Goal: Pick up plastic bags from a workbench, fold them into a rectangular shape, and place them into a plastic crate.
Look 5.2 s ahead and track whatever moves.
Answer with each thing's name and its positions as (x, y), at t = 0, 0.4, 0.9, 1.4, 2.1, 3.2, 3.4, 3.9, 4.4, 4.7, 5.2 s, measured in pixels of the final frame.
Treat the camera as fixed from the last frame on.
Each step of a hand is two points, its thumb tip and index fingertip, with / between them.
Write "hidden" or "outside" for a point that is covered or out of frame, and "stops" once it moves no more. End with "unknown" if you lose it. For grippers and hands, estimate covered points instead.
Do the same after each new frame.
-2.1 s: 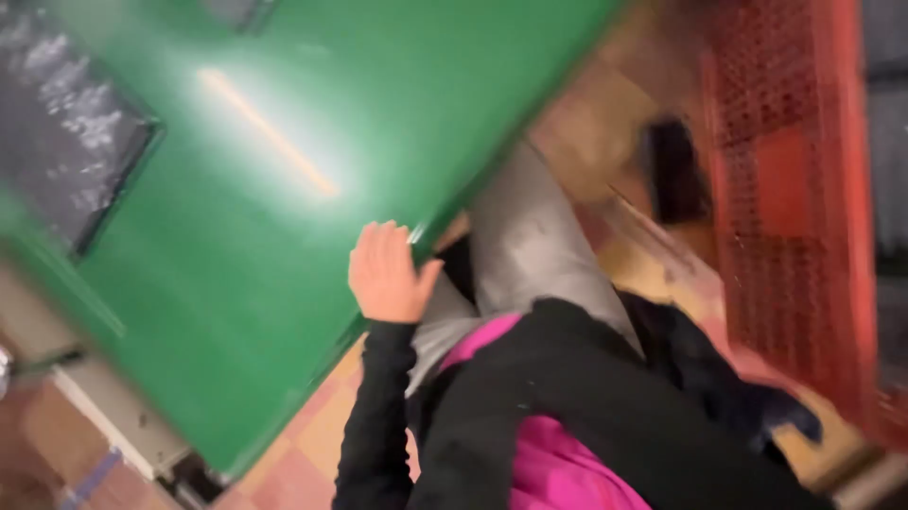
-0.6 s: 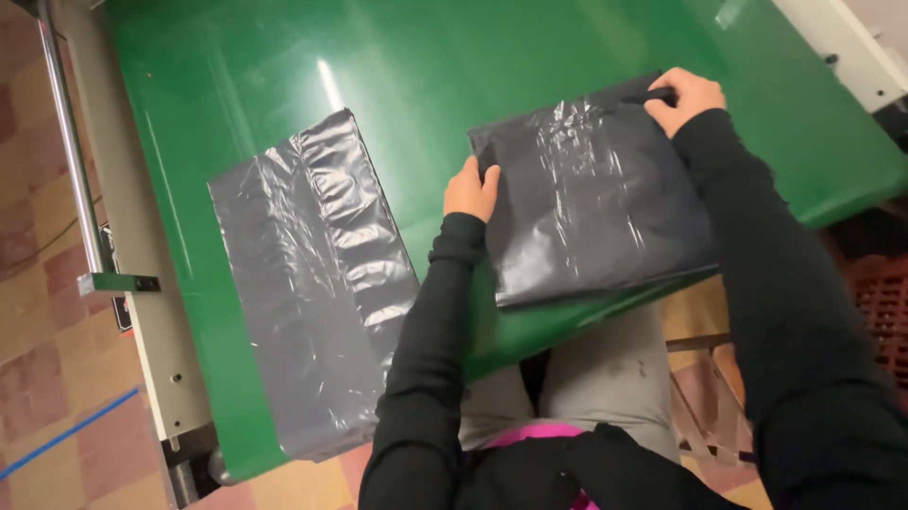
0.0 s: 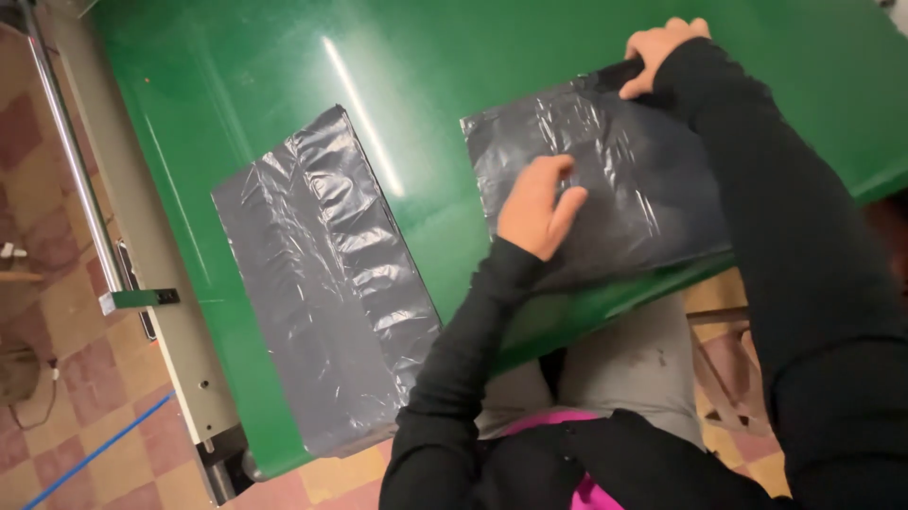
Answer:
dark gray plastic bag: (603, 184) (615, 208) (665, 240) (637, 279) (643, 240) (627, 252) stops
dark gray plastic bag: (326, 280) (326, 280) (326, 280) (326, 280) (326, 280) (382, 401) (371, 341) (418, 243) (428, 239) (421, 252) (410, 308)
left hand: (572, 182)/(559, 156) (452, 191)/(518, 170) (573, 297)/(569, 283) (586, 257)/(595, 275) (581, 226)/(566, 223) outside (262, 479)/(284, 462) (313, 278)/(300, 273) (314, 273)/(301, 264) (327, 279)/(323, 263) (335, 390)/(298, 366)
right hand: (621, 97)/(633, 60) (693, 189)/(685, 187) (667, 281)/(662, 252) (641, 318)/(634, 308) (582, 272)/(583, 240) (549, 469)/(542, 426) (490, 351)/(477, 327) (420, 168)/(430, 151) (417, 172)/(413, 136) (394, 188)/(389, 170) (458, 321)/(454, 328)

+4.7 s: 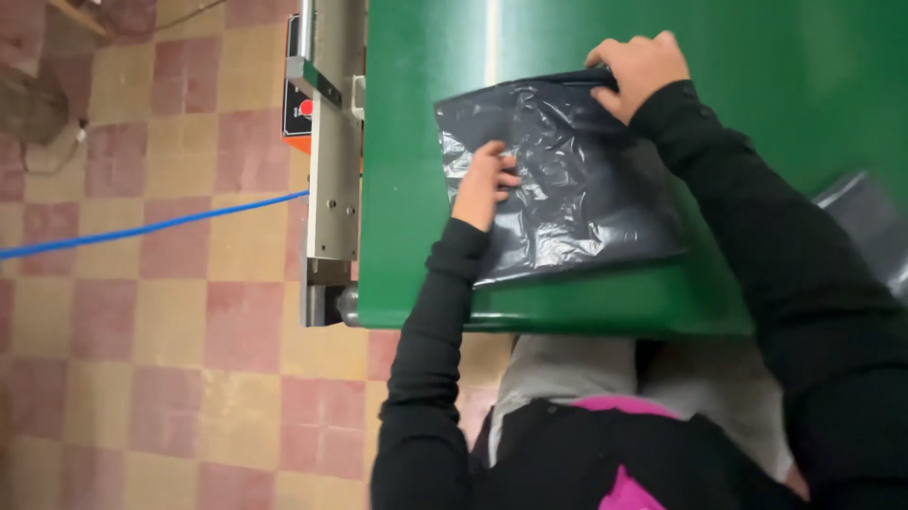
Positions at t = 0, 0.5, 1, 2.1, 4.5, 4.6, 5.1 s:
dark gray plastic bag: (560, 177) (553, 225) (578, 234) (863, 216) hidden hidden hidden
left hand: (494, 156)/(490, 138) (473, 270)/(438, 231) (510, 311)/(511, 309) (854, 178)/(836, 165) (818, 330)/(850, 282) (818, 323)/(856, 280) (872, 359)/(890, 340)
right hand: (600, 91)/(609, 70) (638, 251)/(635, 256) (566, 313)/(556, 291) outside outside outside (855, 378)/(879, 357)

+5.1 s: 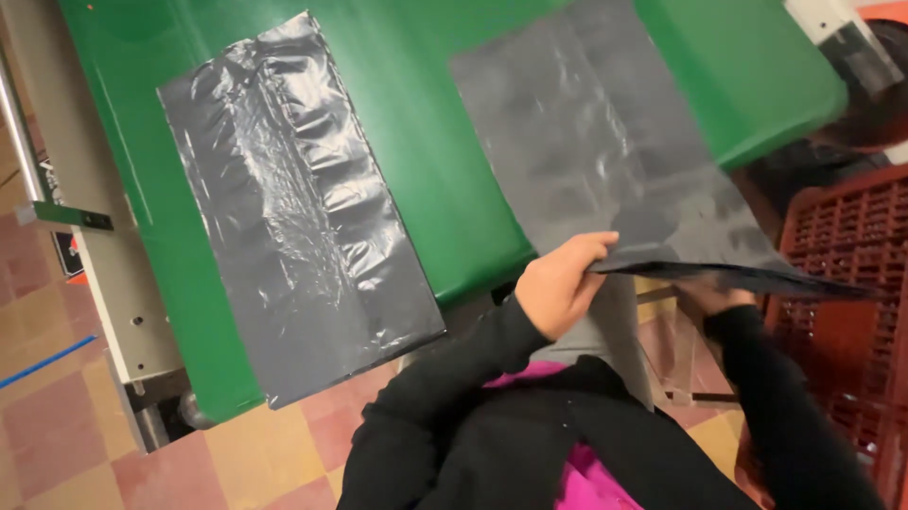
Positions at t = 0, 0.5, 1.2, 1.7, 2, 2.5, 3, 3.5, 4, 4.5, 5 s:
dark gray plastic bag: (603, 156) (560, 92) (577, 82) (588, 116) (603, 119) (581, 143) (612, 138) (578, 145) stops
dark gray plastic bag: (301, 213) (301, 213) (301, 213) (301, 213) (301, 213) (301, 213) (301, 213) (309, 213) (321, 235) (349, 174) (343, 182)
left hand: (599, 270)/(606, 246) (466, 85)/(450, 94) (541, 83)/(519, 61) (425, 138)/(476, 128) (536, 204)/(526, 178) (545, 136)/(544, 163) (553, 167)/(523, 146) (328, 396)/(290, 359) (204, 385)/(201, 371) (178, 167)/(168, 172) (274, 172)/(265, 157)
right hand: (683, 275)/(696, 247) (631, 77)/(654, 57) (596, 42)/(602, 0) (657, 108)/(645, 104) (620, 166)/(610, 147) (592, 197)/(587, 187) (618, 186)/(650, 189) (439, 322)/(447, 312) (458, 259)/(437, 241) (319, 86)/(330, 64) (323, 107)/(318, 73)

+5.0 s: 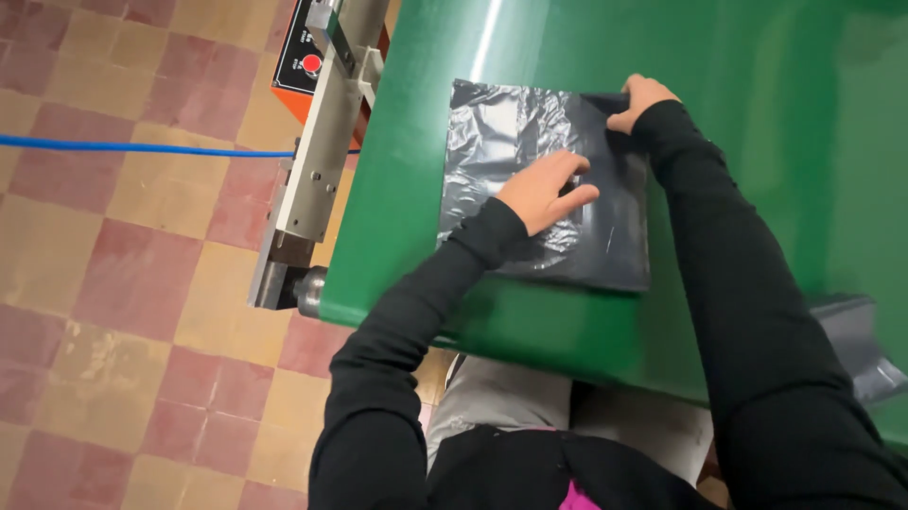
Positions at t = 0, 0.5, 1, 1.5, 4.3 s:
dark gray plastic bag: (546, 184) (554, 210) (548, 209) (568, 220) hidden
left hand: (587, 186)/(579, 160) (439, 158)/(476, 157) (475, 272)/(480, 258) (551, 204)/(543, 216) (681, 400)/(689, 375)
right hand: (609, 126)/(628, 94) (636, 251)/(635, 251) (564, 295)/(559, 264) (611, 292)/(608, 269) unknown

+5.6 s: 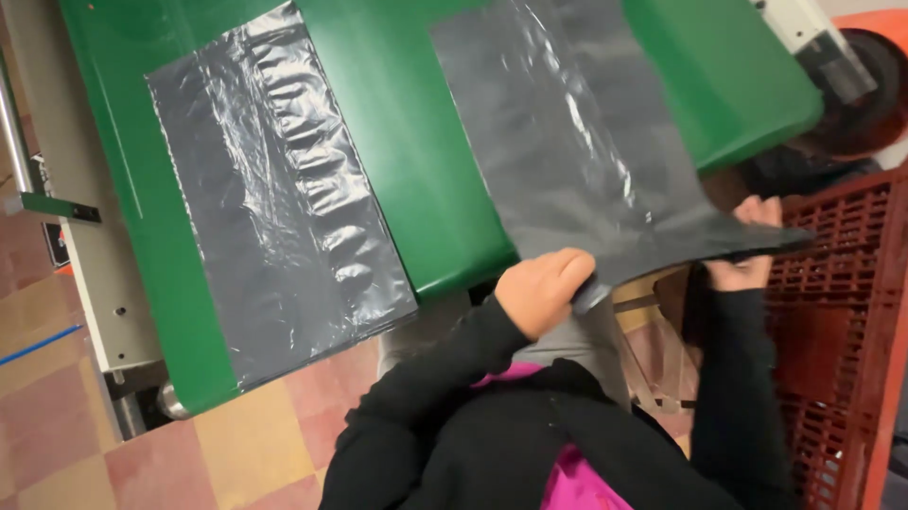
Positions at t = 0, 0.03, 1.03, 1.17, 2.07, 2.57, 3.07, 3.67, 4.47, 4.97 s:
dark gray plastic bag: (582, 149) (582, 153) (564, 114) (556, 119) (587, 125) (601, 167) (629, 161) (580, 193) (519, 158) (519, 158)
dark gray plastic bag: (281, 198) (281, 198) (281, 198) (281, 198) (281, 198) (281, 198) (281, 198) (281, 198) (317, 205) (349, 176)
left hand: (570, 288)/(587, 271) (564, 291)/(581, 272) (465, 89)/(446, 74) (508, 105)/(489, 75) (518, 206)/(499, 174) (547, 120)/(556, 157) (583, 142)/(562, 140) (438, 346)/(401, 288) (158, 276)/(161, 271) (184, 147)/(175, 152)
right hand: (702, 246)/(766, 205) (718, 237)/(760, 203) (586, 47)/outside (575, 60)/(578, 25) (633, 163)/(627, 145) (604, 218)/(597, 212) (638, 188)/(661, 180) (528, 217)/(537, 148) (378, 180)/(371, 161) (309, 94)/(302, 64)

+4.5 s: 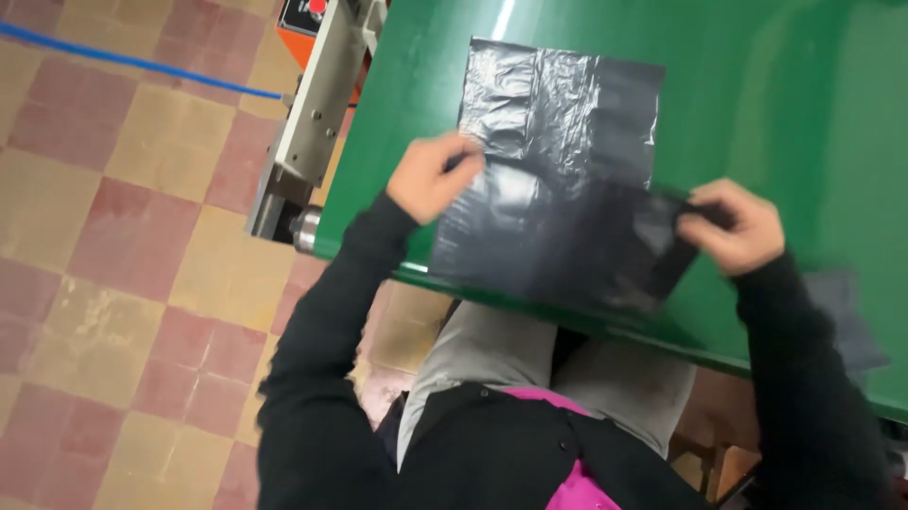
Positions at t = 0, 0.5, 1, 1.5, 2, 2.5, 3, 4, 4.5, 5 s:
dark gray plastic bag: (553, 184) (553, 169) (558, 182) (545, 183) (538, 226) (547, 203) (806, 276) hidden hidden hidden
left hand: (479, 162)/(476, 157) (497, 52)/(484, 49) (460, 88)/(516, 116) (480, 209)/(474, 169) (532, 222)/(529, 235) (560, 182)/(543, 173) (853, 250)/(837, 229) outside (712, 330)/(720, 312) (703, 372)/(718, 345)
right hand: (681, 223)/(691, 204) (620, 92)/(640, 66) (635, 134)/(639, 128) (622, 231)/(616, 225) (547, 290)/(530, 267) (592, 239)/(589, 229) (894, 316)/outside unknown

